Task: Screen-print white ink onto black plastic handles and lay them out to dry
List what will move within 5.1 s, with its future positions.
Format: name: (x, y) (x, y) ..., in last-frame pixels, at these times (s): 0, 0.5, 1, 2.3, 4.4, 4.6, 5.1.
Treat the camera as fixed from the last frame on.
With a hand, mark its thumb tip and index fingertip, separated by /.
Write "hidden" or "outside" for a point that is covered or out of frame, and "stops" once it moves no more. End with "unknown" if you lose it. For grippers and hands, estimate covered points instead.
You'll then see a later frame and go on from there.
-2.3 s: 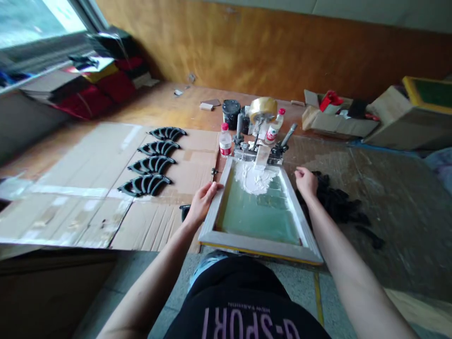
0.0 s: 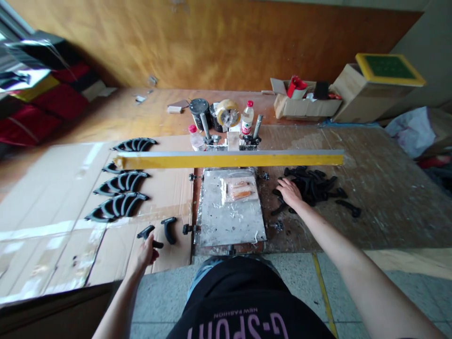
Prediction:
aluminium screen-printing frame with green mesh: (232, 158) (232, 158) (234, 207) (234, 206) (236, 202) (234, 207) (232, 205)
small wooden squeegee: (233, 141) (233, 141) (233, 141) (225, 152) (227, 155) (227, 155) (225, 195)
curved black plastic handle: (281, 196) (238, 188) hidden hidden (144, 241) stops
left hand: (157, 232)/(161, 244) (164, 175)/(174, 182) (192, 197)/(199, 194) (191, 198)/(198, 195) (183, 187)/(196, 186) (200, 205)/(198, 195) (202, 206)/(203, 199)
right hand: (283, 189)/(276, 190) (238, 191)/(235, 188) (266, 170)/(262, 166) (238, 157)/(234, 142) (264, 172)/(260, 167) (246, 165)/(244, 151) (241, 193)/(237, 197)

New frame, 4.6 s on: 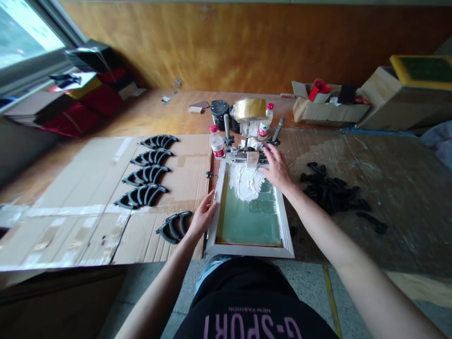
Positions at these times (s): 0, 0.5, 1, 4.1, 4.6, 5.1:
aluminium screen-printing frame with green mesh: (250, 207) (247, 205) (248, 205) (251, 195) (246, 207) (246, 207)
small wooden squeegee: (252, 160) (249, 195) (247, 183) (238, 153) (240, 169) (247, 187)
left hand: (217, 202)/(214, 193) (219, 204)/(219, 197) (217, 202)/(216, 196) (199, 175)/(212, 177) (218, 202)/(217, 195) (218, 202)/(217, 196)
right hand: (264, 167)/(263, 153) (257, 195)/(253, 198) (249, 187)/(244, 183) unknown

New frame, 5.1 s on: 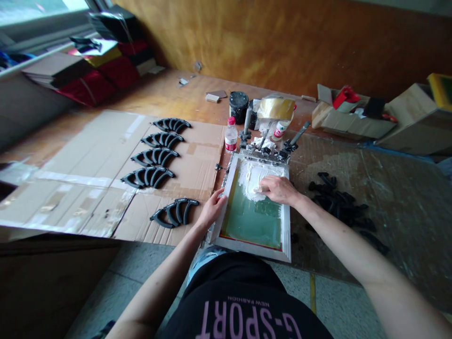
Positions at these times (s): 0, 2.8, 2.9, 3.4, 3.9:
aluminium screen-printing frame with green mesh: (255, 207) (294, 164) stops
small wooden squeegee: (261, 187) (273, 143) stops
small white wiping cloth: hidden (300, 167) (305, 173) (264, 202) (237, 211)
left hand: (226, 197)/(225, 190) (240, 221)/(238, 224) (241, 219)/(237, 223) (236, 220)/(232, 220) (234, 221)/(231, 222)
right hand: (261, 190)/(260, 191) (301, 166)/(302, 163) (308, 172)/(308, 169) (266, 205)/(262, 204) (243, 217)/(234, 213)

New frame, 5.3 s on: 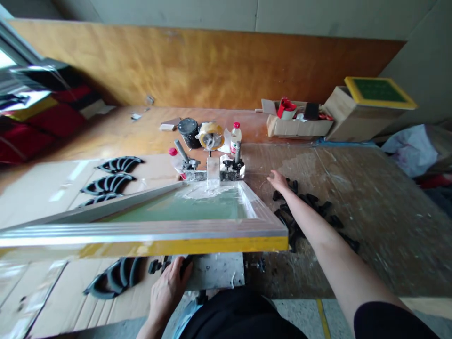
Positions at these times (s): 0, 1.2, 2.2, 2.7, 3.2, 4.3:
aluminium screen-printing frame with green mesh: (191, 212) (211, 192) (215, 189) (208, 244) (210, 239) (209, 224)
small wooden squeegee: (213, 169) (213, 169) (213, 169) (213, 169) (208, 206) (187, 183)
curved black plastic handle: (185, 266) (211, 219) (212, 218) hidden hidden hidden
left hand: (188, 265)/(185, 263) (130, 215)/(143, 217) (115, 204)/(135, 211) (158, 243)/(167, 230) (168, 240)/(173, 228) (116, 218)/(145, 210)
right hand: (269, 179)/(271, 173) (217, 223)/(209, 218) (218, 216)/(222, 203) (219, 192)/(220, 175) (212, 208)/(211, 208) (244, 182)/(245, 181)

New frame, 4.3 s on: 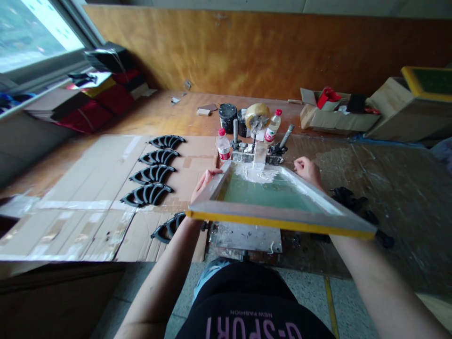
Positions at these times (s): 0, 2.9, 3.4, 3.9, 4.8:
aluminium screen-printing frame with green mesh: (267, 193) (269, 152) stops
curved black plastic handle: hidden (311, 227) (305, 224) (299, 215) (253, 196)
nested bunch of black plastic handles: (169, 228) (165, 224) (127, 226) (125, 227) (134, 228)
left hand: (210, 173)/(220, 173) (189, 227)/(177, 224) (150, 230)/(138, 227) (159, 228)/(145, 222) (213, 188)/(211, 180)

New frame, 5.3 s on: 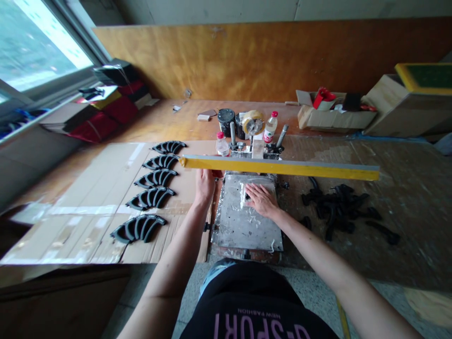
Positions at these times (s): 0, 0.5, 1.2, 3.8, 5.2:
aluminium screen-printing frame with green mesh: (268, 167) (261, 187) (254, 211) (257, 211) (260, 203)
small wooden squeegee: (258, 149) (258, 149) (254, 190) (259, 158) (259, 158)
curved black plastic handle: (251, 196) hidden hidden (201, 196) hidden
right hand: (246, 202)/(243, 189) (286, 179)/(285, 173) (259, 195)/(257, 197) (280, 181)/(281, 175) (281, 159)/(281, 153)

